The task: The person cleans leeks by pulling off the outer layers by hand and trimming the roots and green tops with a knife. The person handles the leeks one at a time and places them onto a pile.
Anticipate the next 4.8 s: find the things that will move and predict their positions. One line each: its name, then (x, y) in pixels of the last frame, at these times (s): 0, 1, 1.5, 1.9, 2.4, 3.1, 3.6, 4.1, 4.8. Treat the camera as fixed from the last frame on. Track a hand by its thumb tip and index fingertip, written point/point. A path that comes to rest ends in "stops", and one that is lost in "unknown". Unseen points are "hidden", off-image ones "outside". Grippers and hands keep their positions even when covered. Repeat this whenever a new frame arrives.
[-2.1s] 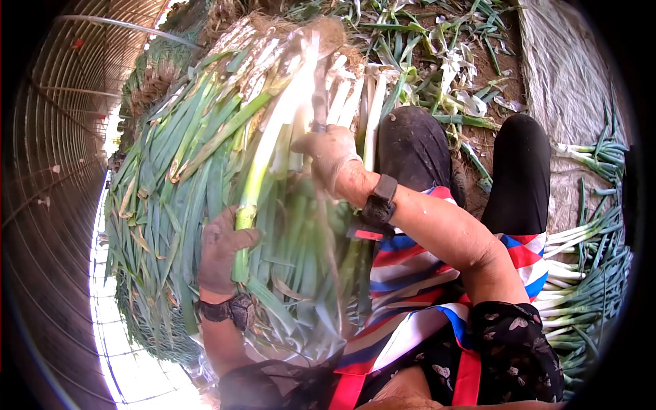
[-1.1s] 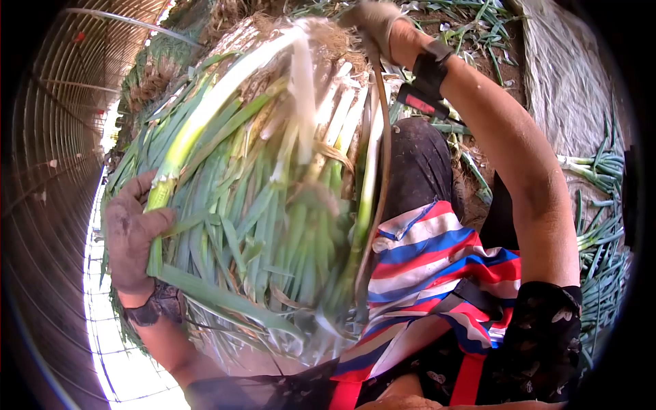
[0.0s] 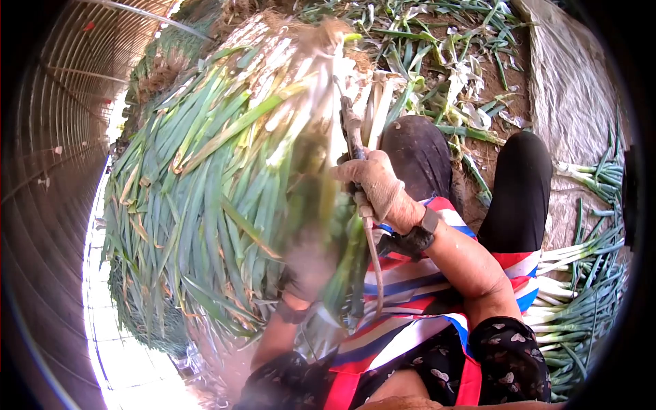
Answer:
metal peeling nozzle with hose: (355, 141) (291, 181) (329, 179) (318, 193) (315, 196) (321, 197) (268, 237) (281, 248) (289, 261)
long curved leek: (326, 169) (360, 184) stops
bunch of withered leek leaves: hidden hidden (235, 118) (231, 150) (187, 159) (247, 52) hidden hidden hidden
slender leek with green top: hidden hidden hidden hidden hidden hidden (226, 182) (250, 184) (260, 196)
left hand: (338, 245)/(321, 215) (255, 131)/(237, 110) (238, 134)/(228, 126) (230, 183)/(228, 170) (171, 179)/(176, 162) (256, 46)/(261, 33) (218, 191)/(215, 174) (257, 196)/(247, 190) (262, 219)/(255, 208)
right hand: (335, 170)/(348, 175) (279, 213)/(290, 200) (315, 211)/(323, 197) (307, 225)/(315, 205) (303, 230)/(306, 218) (307, 235)/(316, 223) (265, 263)/(275, 259) (273, 282)/(281, 269) (279, 299)/(291, 289)

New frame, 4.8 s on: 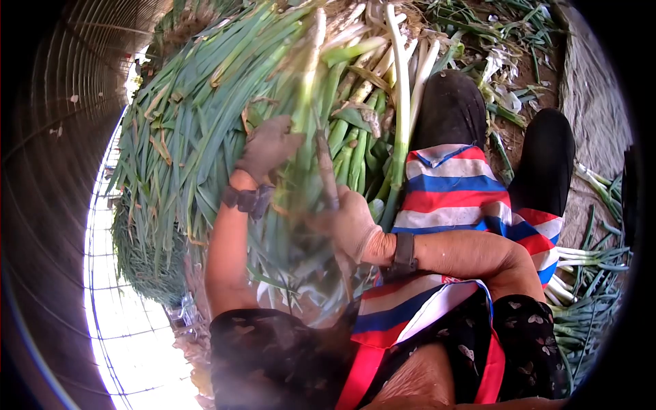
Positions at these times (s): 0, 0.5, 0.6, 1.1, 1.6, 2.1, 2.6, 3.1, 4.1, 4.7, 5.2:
metal peeling nozzle with hose: (328, 177) (343, 149) (339, 162) (325, 147) (317, 75) (341, 131) (348, 129) (337, 113) (341, 96) (390, 93) (347, 117)
slender leek with green top: (301, 115) (316, 119) (309, 121) (295, 122) (295, 125) (319, 73) (321, 80) (315, 114) (309, 110) (395, 104) (395, 113)
left hand: (301, 137)/(293, 129) (315, 150)/(318, 144) (307, 143)/(314, 135) (291, 131)/(305, 131) (307, 155)/(316, 146) (319, 88)/(325, 84) (326, 97)/(321, 93) (323, 154)/(325, 144) (313, 162)/(328, 149) (376, 155)/(378, 152) (265, 63)/(265, 59)
right hand: (311, 218)/(323, 211) (325, 179)/(330, 167) (328, 204)/(333, 188) (312, 190)/(321, 178) (303, 104)/(318, 110) (331, 177)/(340, 158) (335, 175)/(346, 161) (326, 146)/(337, 144) (332, 135)/(342, 133) (368, 122)/(374, 120) (338, 159)/(349, 146)

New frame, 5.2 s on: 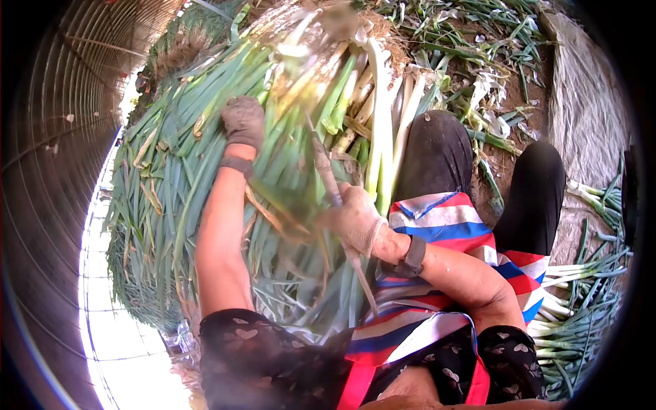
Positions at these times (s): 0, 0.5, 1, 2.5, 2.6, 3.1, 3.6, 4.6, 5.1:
metal peeling nozzle with hose: (327, 176) (321, 190) (321, 196) (316, 187) (308, 196) (307, 183) (311, 177) (332, 166) (339, 169)
thick leek with green top: (254, 111) (273, 139) (286, 144) (269, 172) (268, 171) (283, 191) (288, 204) (354, 149) (354, 149)
left hand: (249, 110)/(248, 106) (276, 141)/(271, 137) (290, 167)/(301, 160) (275, 219)/(272, 209) (276, 217)/(277, 206) (271, 236)/(297, 231) (299, 273)/(313, 260) (244, 113)/(232, 103) (258, 115)/(252, 111)
right hand: (318, 221)/(330, 204) (319, 234)/(330, 219) (314, 239)/(328, 225) (301, 230)/(311, 217) (306, 247)/(315, 229) (301, 221)/(314, 209) (302, 217)/(315, 209) (324, 205)/(330, 192) (327, 218)/(341, 206)

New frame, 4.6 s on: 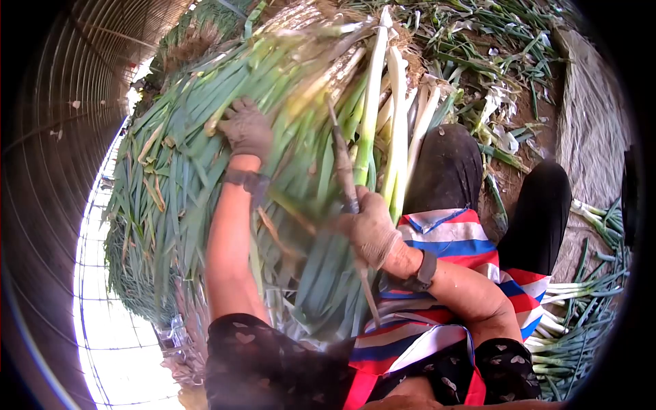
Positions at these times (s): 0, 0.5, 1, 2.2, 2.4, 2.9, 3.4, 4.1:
metal peeling nozzle with hose: (345, 176) (353, 180) (342, 184) (347, 175) (362, 183) (355, 197) (328, 224) (326, 172)
leek with dark green top: hidden hidden hidden (348, 132) (336, 139) (331, 142) (308, 168) (302, 179)
loose green leek leaf: hidden (257, 129) (289, 169) (387, 74) (429, 95) stops
left hand: (255, 114)/(243, 102) (269, 116)/(263, 112) (309, 129)/(311, 134) (318, 21)/(318, 31) (328, 143)/(323, 127) (330, 157)/(322, 142) (306, 171)/(313, 174) (302, 199)/(304, 189)
right hand: (335, 216)/(342, 203) (338, 229)/(352, 218) (332, 236)/(344, 223) (340, 218)/(351, 212) (342, 220)/(354, 213) (332, 237)/(341, 227) (310, 273)/(321, 259) (305, 205)/(316, 199)

